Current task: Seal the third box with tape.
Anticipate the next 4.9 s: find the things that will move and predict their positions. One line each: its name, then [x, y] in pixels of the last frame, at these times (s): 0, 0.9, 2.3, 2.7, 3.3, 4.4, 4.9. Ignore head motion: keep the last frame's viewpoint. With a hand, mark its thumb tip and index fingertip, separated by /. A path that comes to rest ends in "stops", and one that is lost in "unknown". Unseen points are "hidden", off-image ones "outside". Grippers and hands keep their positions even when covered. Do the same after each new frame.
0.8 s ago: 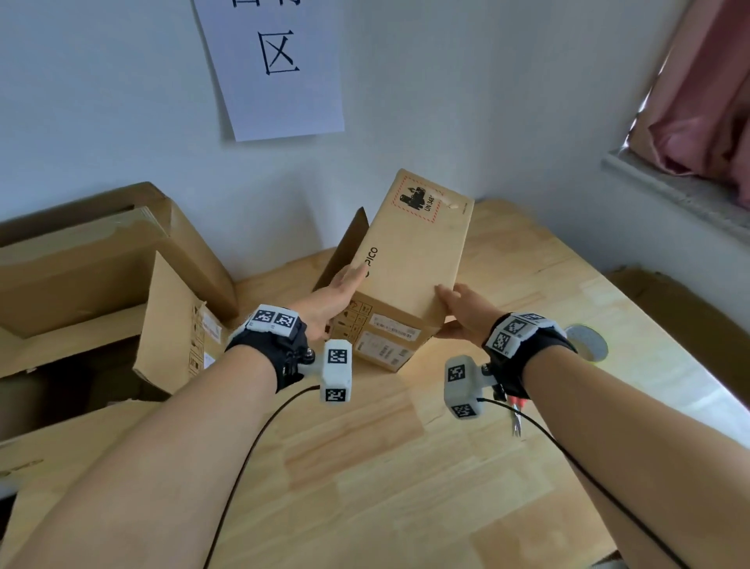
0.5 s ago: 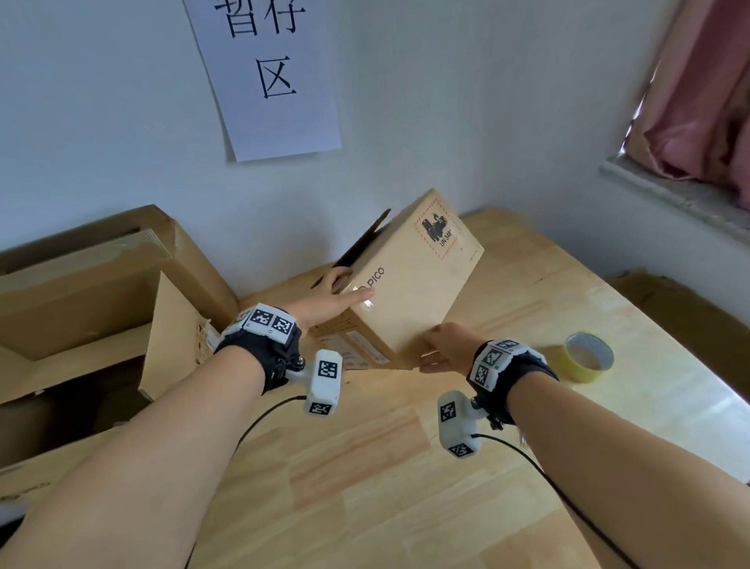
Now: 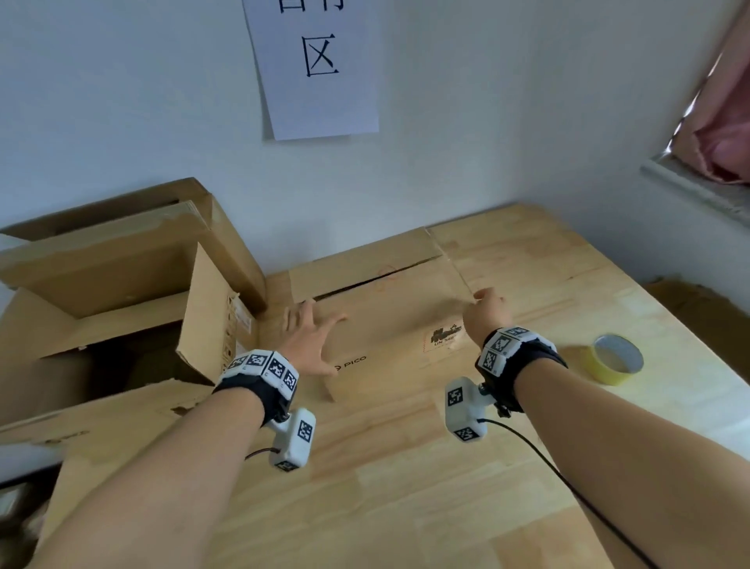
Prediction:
small PICO cardboard box: [381, 314] [368, 284] [373, 284] [372, 269] [379, 271] [331, 281] [336, 271]
left hand: [338, 372]/[346, 315] [314, 339]/[349, 320] [329, 332]/[331, 303] [330, 334]/[327, 308] [334, 318]/[323, 302] [276, 327]/[272, 338] [271, 313]/[264, 323]
right hand: [474, 312]/[478, 299] [460, 279]/[457, 279] unknown

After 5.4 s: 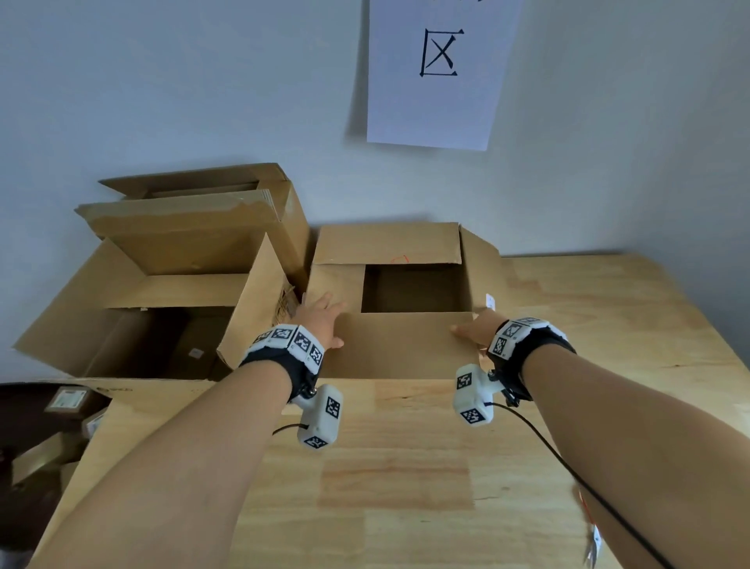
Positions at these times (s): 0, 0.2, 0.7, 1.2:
small PICO cardboard box: [398, 302] [396, 300] [386, 290] [382, 283]
left hand: [339, 340]/[344, 300] [344, 341]/[350, 312] [348, 317]/[355, 305] [338, 317]/[346, 301]
right hand: [448, 326]/[479, 321] [455, 330]/[484, 311] [455, 321]/[472, 319] [456, 309]/[468, 296]

